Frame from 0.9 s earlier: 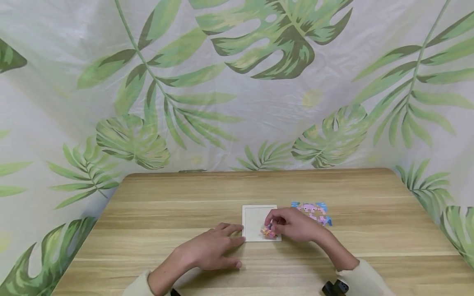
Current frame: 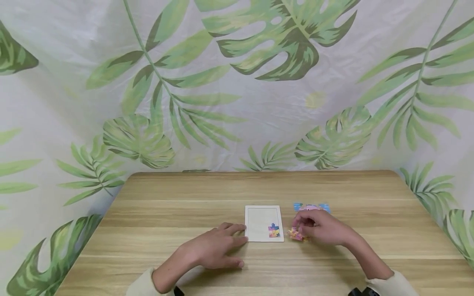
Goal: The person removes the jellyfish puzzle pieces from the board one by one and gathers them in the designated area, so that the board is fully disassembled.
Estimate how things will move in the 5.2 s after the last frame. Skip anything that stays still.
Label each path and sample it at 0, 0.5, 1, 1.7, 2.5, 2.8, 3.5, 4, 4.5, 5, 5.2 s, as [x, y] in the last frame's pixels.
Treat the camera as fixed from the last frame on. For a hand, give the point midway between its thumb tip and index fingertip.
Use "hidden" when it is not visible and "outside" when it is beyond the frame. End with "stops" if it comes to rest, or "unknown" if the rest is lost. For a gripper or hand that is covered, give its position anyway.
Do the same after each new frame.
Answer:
pink and orange puzzle edge piece: [295, 234] [311, 237] [322, 239] [319, 239] stops
left hand: [238, 250] [238, 250] [238, 251] [238, 250] [238, 250] [238, 251] [237, 249] [246, 243] [245, 250] [246, 250] [241, 246]
right hand: [287, 227] [302, 229] [311, 232] [307, 233] [307, 230] [301, 227] [276, 223] [264, 226] stops

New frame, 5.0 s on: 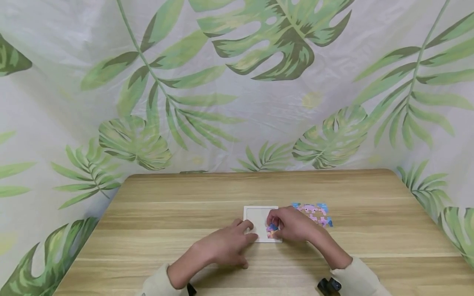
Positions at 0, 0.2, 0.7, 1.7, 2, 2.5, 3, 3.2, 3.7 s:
purple and yellow puzzle corner piece: [272, 232] [272, 232] [272, 232] [286, 233] [305, 233] [323, 235] [335, 238] [334, 239] [330, 238]
left hand: [244, 251] [239, 247] [237, 240] [254, 251] stops
right hand: [263, 230] [263, 230] [263, 230] [276, 226] [295, 227] [312, 228] [320, 231] stops

